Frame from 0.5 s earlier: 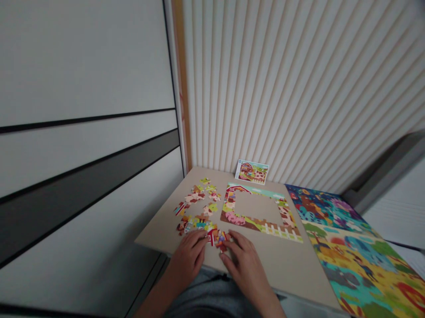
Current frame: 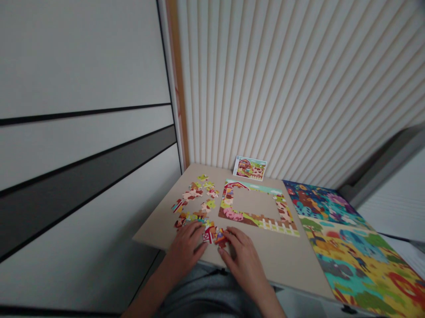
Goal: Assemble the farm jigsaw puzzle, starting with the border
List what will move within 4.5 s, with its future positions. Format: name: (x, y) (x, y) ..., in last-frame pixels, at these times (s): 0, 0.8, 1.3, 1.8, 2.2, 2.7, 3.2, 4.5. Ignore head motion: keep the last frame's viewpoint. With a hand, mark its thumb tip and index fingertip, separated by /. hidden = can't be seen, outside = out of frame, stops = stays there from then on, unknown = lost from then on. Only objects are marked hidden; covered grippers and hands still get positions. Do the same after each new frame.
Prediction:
red barn puzzle piece with white window: (209, 234) (212, 234) (212, 236) (236, 211) (240, 184) (238, 187) (237, 188) (254, 189)
brown and red puzzle piece with purple patch: (220, 236) (221, 237) (204, 214) hidden hidden hidden hidden hidden
left hand: (205, 243)/(207, 229) (208, 241)/(211, 228) (199, 241)/(211, 236) (225, 208)/(235, 204) (234, 189)/(238, 182) (227, 190)/(230, 190) (228, 194)/(233, 191) (227, 195)/(233, 190)
right hand: (224, 250)/(223, 233) (226, 250)/(224, 233) (209, 220)/(209, 206) (241, 205)/(236, 203) (247, 182)/(248, 183) (246, 188)/(249, 186) (242, 189)/(245, 188) (260, 187)/(260, 188)

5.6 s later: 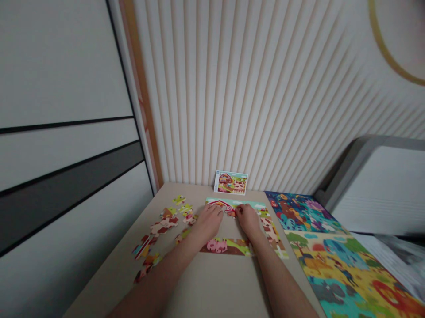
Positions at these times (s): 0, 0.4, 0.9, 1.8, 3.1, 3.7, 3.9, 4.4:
left hand: (218, 217)/(224, 214) (227, 215)/(233, 209) (227, 216)/(232, 209) (227, 217)/(232, 209) (228, 217)/(234, 211) (227, 217)/(233, 209) stops

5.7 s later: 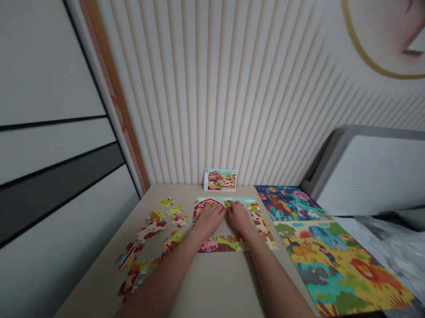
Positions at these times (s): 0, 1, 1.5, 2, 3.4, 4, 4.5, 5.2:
blue and yellow puzzle piece with red-white stripe: (127, 256) (127, 256) (127, 256) (127, 256) (132, 249) (189, 231) (227, 257) (225, 270)
left hand: (221, 216)/(226, 213) (209, 271)/(217, 257) (209, 274)/(216, 261) (211, 276)/(216, 262) (133, 257)/(130, 249) (190, 241)/(188, 228) (225, 267)/(231, 249) (170, 263)/(169, 245)
right hand: (231, 207)/(228, 202) (266, 250)/(260, 239) (265, 250)/(261, 239) (264, 250)/(261, 239) (266, 252)/(261, 241) (266, 251)/(260, 239) (236, 259)/(230, 248) (234, 268)/(230, 270)

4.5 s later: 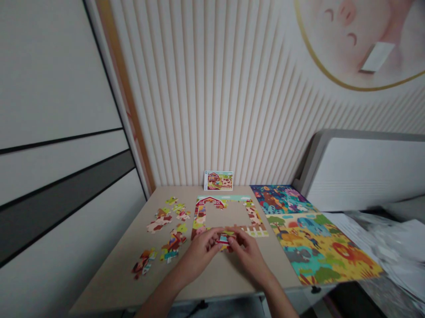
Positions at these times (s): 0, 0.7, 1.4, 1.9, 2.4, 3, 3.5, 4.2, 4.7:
brown and red puzzle piece with purple patch: (175, 239) (174, 243) (191, 237) (218, 232) (218, 207) stops
blue and yellow puzzle piece with red-white stripe: (224, 239) (222, 252) (221, 252) (224, 254) stops
left hand: (222, 244)/(226, 232) (176, 249)/(174, 235) (191, 246)/(189, 227) (218, 245)/(215, 222) (220, 208)/(219, 204) (218, 209)/(215, 211) (221, 212)/(217, 208) stops
right hand: (230, 239)/(226, 232) (229, 246)/(226, 251) (228, 247)/(224, 244) (222, 236)/(218, 238) (221, 204)/(219, 203) (226, 204)/(223, 201) (223, 207)/(221, 202) (225, 205)/(223, 204) (226, 204)/(224, 203)

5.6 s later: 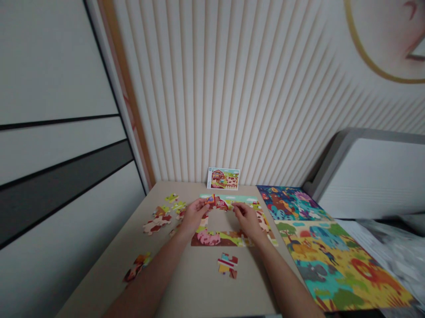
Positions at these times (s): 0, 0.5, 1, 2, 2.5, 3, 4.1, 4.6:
brown and red puzzle piece with purple patch: (212, 202) (216, 207) (217, 212) (221, 215) (221, 213) (220, 212) (213, 210) (217, 213)
left hand: (212, 204)/(209, 202) (217, 209)/(214, 203) (220, 216)/(218, 208) (220, 221)/(221, 208) (220, 222)/(221, 209) (220, 221)/(220, 209) (215, 216)/(214, 206) (219, 220)/(216, 212)
right hand: (235, 207)/(232, 205) (233, 208)/(230, 202) (236, 209)/(233, 205) (230, 215)/(224, 216) (230, 215)/(223, 213) (231, 211)/(226, 208) (234, 214)/(230, 212) (234, 215)/(230, 213)

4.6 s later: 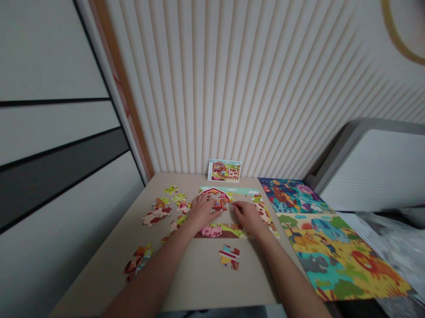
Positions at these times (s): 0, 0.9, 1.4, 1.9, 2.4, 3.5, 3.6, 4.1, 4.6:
brown and red puzzle piece with purple patch: (218, 205) (219, 204) (219, 204) (218, 204) (220, 211) (226, 211) stops
left hand: (221, 212)/(217, 204) (218, 211)/(217, 205) (215, 210)/(217, 203) (215, 209)/(219, 201) (224, 216)/(218, 209) (223, 216)/(225, 215) (222, 216)/(226, 214) (220, 214)/(228, 209) (215, 208)/(224, 201)
right hand: (236, 207)/(231, 205) (235, 208)/(231, 206) (235, 208)/(231, 206) (234, 208)/(231, 206) (234, 208)/(231, 206) (230, 214)/(230, 207) (230, 214)/(231, 206) (230, 211)/(230, 203) (231, 207)/(233, 203)

